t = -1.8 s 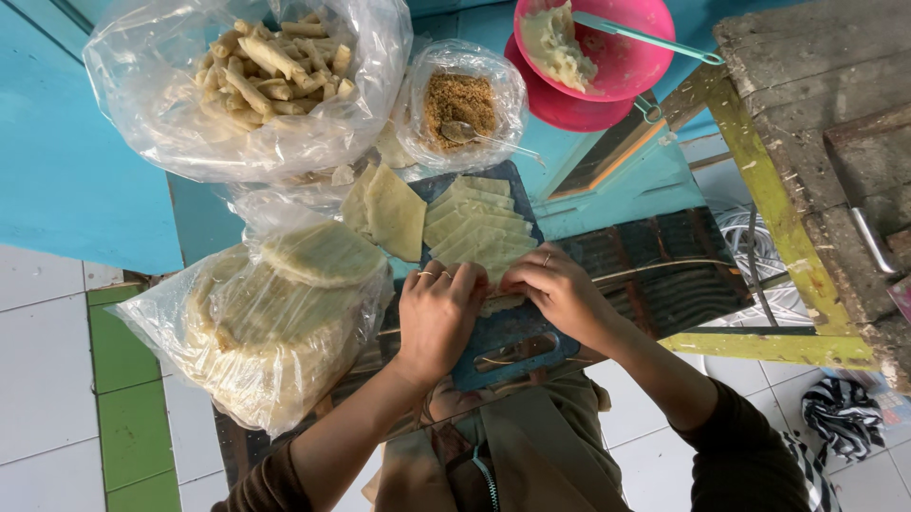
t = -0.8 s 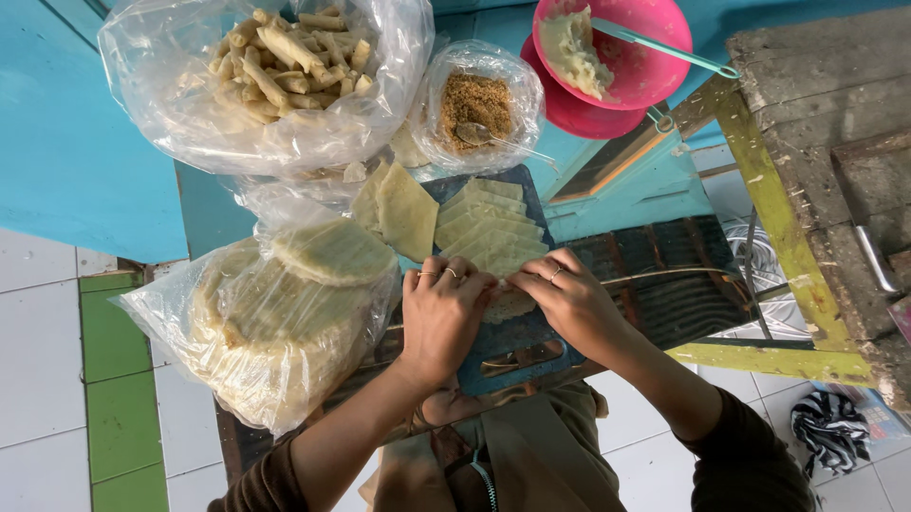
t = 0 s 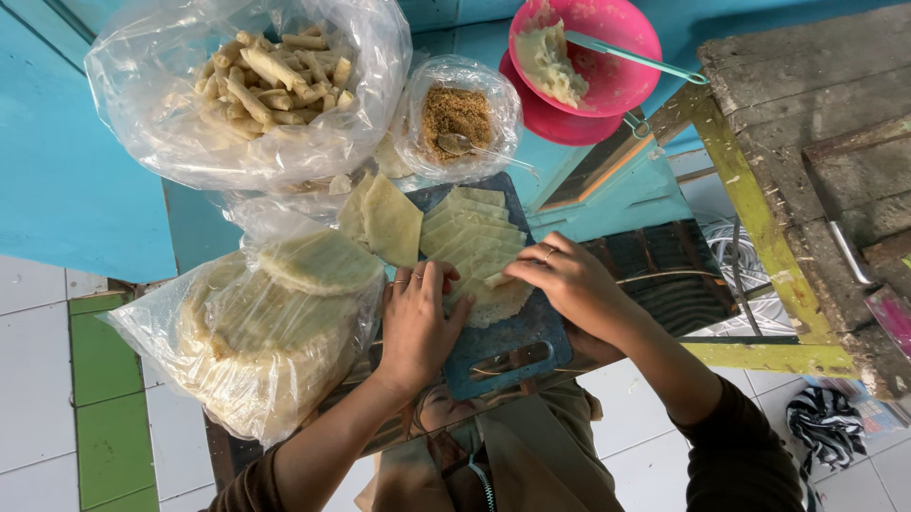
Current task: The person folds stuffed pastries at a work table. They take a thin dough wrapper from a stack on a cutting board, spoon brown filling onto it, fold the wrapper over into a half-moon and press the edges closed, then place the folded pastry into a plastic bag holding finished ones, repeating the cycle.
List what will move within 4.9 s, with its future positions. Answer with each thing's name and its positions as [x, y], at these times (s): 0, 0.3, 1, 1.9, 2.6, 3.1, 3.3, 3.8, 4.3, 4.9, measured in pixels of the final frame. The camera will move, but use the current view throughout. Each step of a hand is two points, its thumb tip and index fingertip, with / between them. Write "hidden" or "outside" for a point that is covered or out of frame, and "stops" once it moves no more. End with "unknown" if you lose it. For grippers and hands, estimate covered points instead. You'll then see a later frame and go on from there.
clear plastic spoon: [477, 149] [477, 149] [477, 149] [477, 149] [476, 128] [481, 141] stops
thin dough wrapper: [504, 279] [552, 262] [477, 293] hidden hidden hidden hidden hidden hidden hidden
left hand: [470, 299]/[452, 279] [487, 312]/[468, 272] [486, 303]/[470, 284] [447, 270]/[425, 263] [450, 272]/[430, 257] [457, 287]/[439, 281] [460, 296]/[440, 289] [459, 309]/[442, 291] [461, 313]/[444, 295] [463, 315]/[445, 299]
right hand: [540, 280]/[512, 272] [565, 272]/[559, 259] [528, 294]/[520, 280] [499, 140]/[514, 110] [488, 118]/[489, 113] [508, 144]/[510, 136] [506, 153]/[504, 145] [517, 144]/[514, 135] stops

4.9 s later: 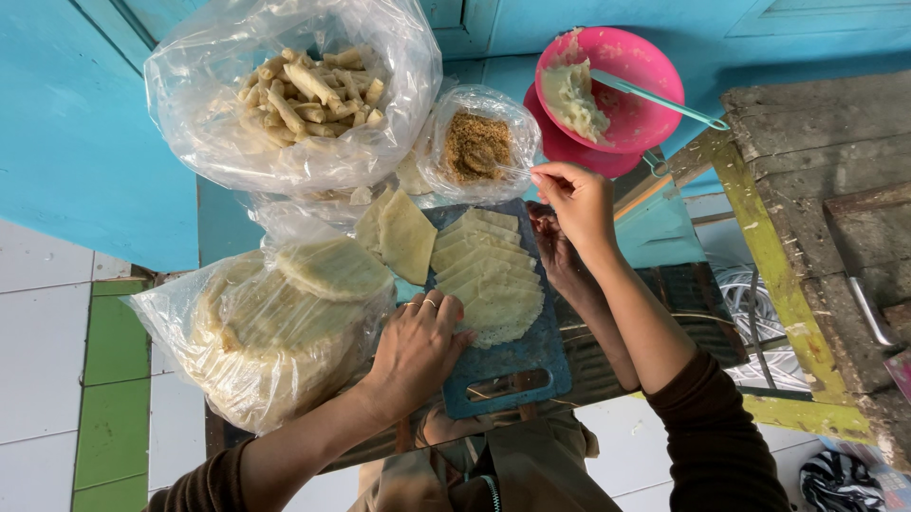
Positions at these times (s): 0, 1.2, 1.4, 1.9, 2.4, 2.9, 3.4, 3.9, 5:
clear plastic spoon: [501, 166] [524, 223] [533, 297] [527, 315] [526, 321] [528, 317] [546, 279] [500, 167] [500, 167]
left hand: [470, 335]/[454, 317] [468, 328]/[454, 310] [471, 327]/[456, 315] [481, 330]/[464, 316] [480, 332]/[460, 300] [477, 329]/[466, 301] [477, 325]/[475, 296] [485, 330]/[486, 297] [480, 342]/[489, 315]
right hand: [536, 177]/[535, 170] [581, 237]/[575, 229] [589, 303]/[582, 296] [585, 321]/[581, 309] [595, 326]/[591, 320] [582, 321]/[577, 309] [609, 279]/[601, 271] [537, 252]/[552, 223] [518, 337]/[508, 319]

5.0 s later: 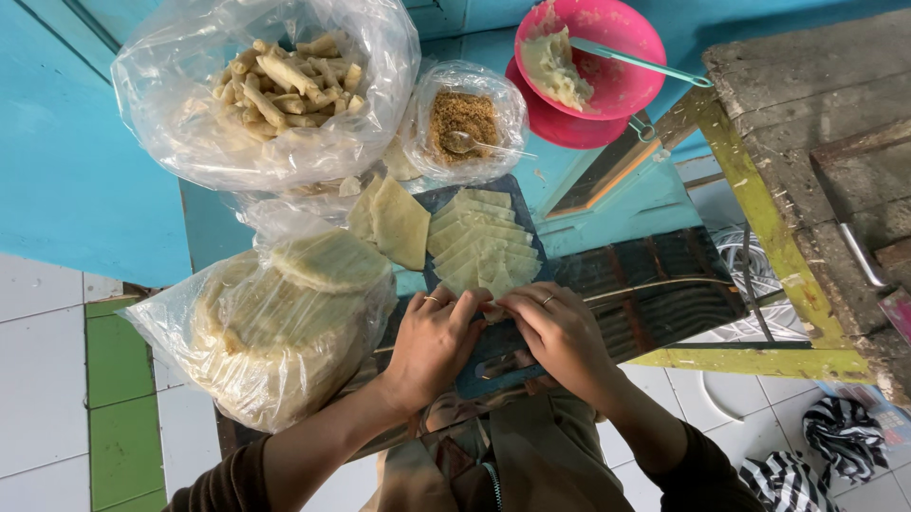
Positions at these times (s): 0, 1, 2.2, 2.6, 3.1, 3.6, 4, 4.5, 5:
thin dough wrapper: [492, 307] [485, 294] [493, 296] [493, 297] [490, 289] [492, 280] [485, 259] [551, 266] [595, 70]
left hand: [479, 324]/[486, 296] [489, 304]/[472, 296] [484, 299]/[480, 291] [481, 293]/[473, 290] [478, 289]/[477, 282] [470, 288]/[479, 270] [463, 285]/[462, 252] [461, 284]/[445, 268] [473, 282]/[462, 274]
right hand: [517, 315]/[505, 298] [500, 296]/[497, 278] [506, 300]/[505, 287] [510, 289]/[507, 281] [520, 290]/[503, 276] [518, 286]/[500, 276] [512, 281]/[481, 252] [565, 273]/[559, 263] [575, 100]/[625, 94]

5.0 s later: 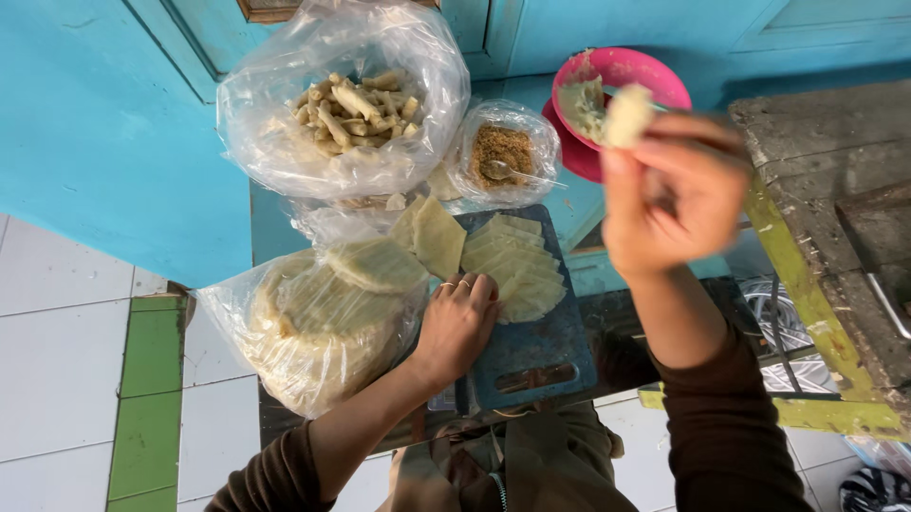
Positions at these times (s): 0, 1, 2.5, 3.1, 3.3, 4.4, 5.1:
clear plastic spoon: [517, 174] [517, 174] [522, 171] [526, 172] [528, 173] [546, 357] [548, 364]
thin dough wrapper: [524, 294] [503, 285] [537, 343] stops
left hand: [499, 305]/[489, 296] [475, 278]/[474, 272] [507, 347]/[493, 343] [496, 356]/[476, 337] [496, 360]/[480, 339] [520, 380]/[484, 323] [526, 376]/[483, 321]
right hand: [608, 141]/[653, 139] [511, 294]/[517, 290] [543, 167]/[549, 161] [545, 167]/[546, 161] [555, 169]/[554, 163] [603, 370]/[601, 356] [601, 383]/[606, 373]

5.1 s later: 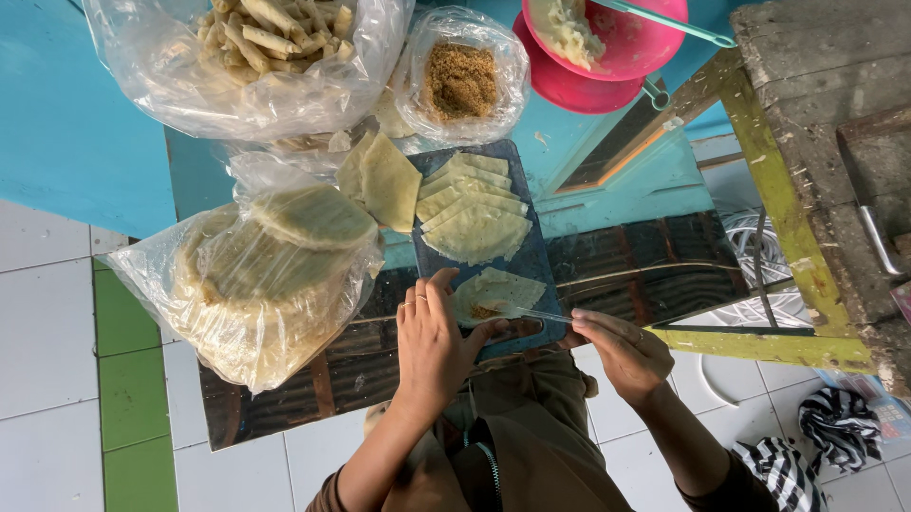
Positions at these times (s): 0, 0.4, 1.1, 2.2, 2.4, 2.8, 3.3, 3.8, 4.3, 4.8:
clear plastic spoon: [522, 311] [529, 309] [526, 301] [516, 109] [480, 110] stops
left hand: [501, 323]/[453, 269] [503, 325]/[454, 269] [490, 334]/[450, 275] [483, 335]/[448, 281] [474, 325]/[443, 286] [468, 338]/[449, 298] [472, 346]/[456, 301] [467, 336]/[464, 305] [468, 323]/[448, 295] [475, 316]/[473, 308]
right hand: [579, 327]/[583, 318] [594, 320]/[592, 316] [591, 312]/[584, 298] [575, 116]/[569, 105] [534, 142]/[549, 106] [532, 315]/[549, 289] [511, 319]/[523, 296] [498, 351]/[499, 321] [488, 319]/[500, 309] [498, 317]/[502, 308]

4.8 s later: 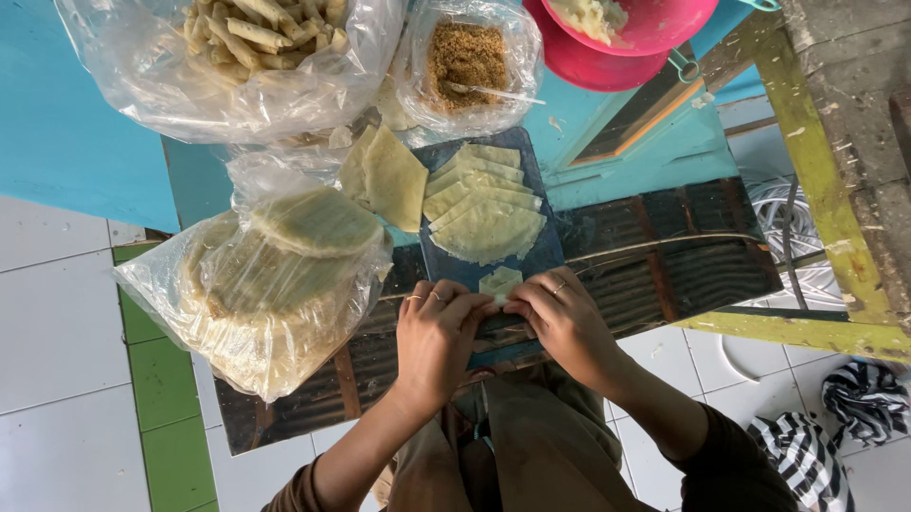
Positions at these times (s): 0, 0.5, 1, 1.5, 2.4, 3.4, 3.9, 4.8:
thin dough wrapper: [498, 292] [498, 287] [500, 283] [504, 277] [505, 287] [510, 294] [492, 307] [492, 312]
left hand: [488, 307]/[486, 298] [485, 300]/[479, 292] [488, 290]/[481, 281] [489, 287]/[488, 279] [501, 301]/[493, 280] [492, 311]/[498, 284] [487, 322]/[491, 297] [494, 324]/[483, 295]
right hand: [512, 305]/[516, 297] [508, 299]/[513, 289] [512, 292]/[514, 280] [519, 286]/[517, 273] [524, 290]/[519, 276] [529, 285]/[520, 274] [507, 316]/[512, 295] [511, 325]/[518, 313]

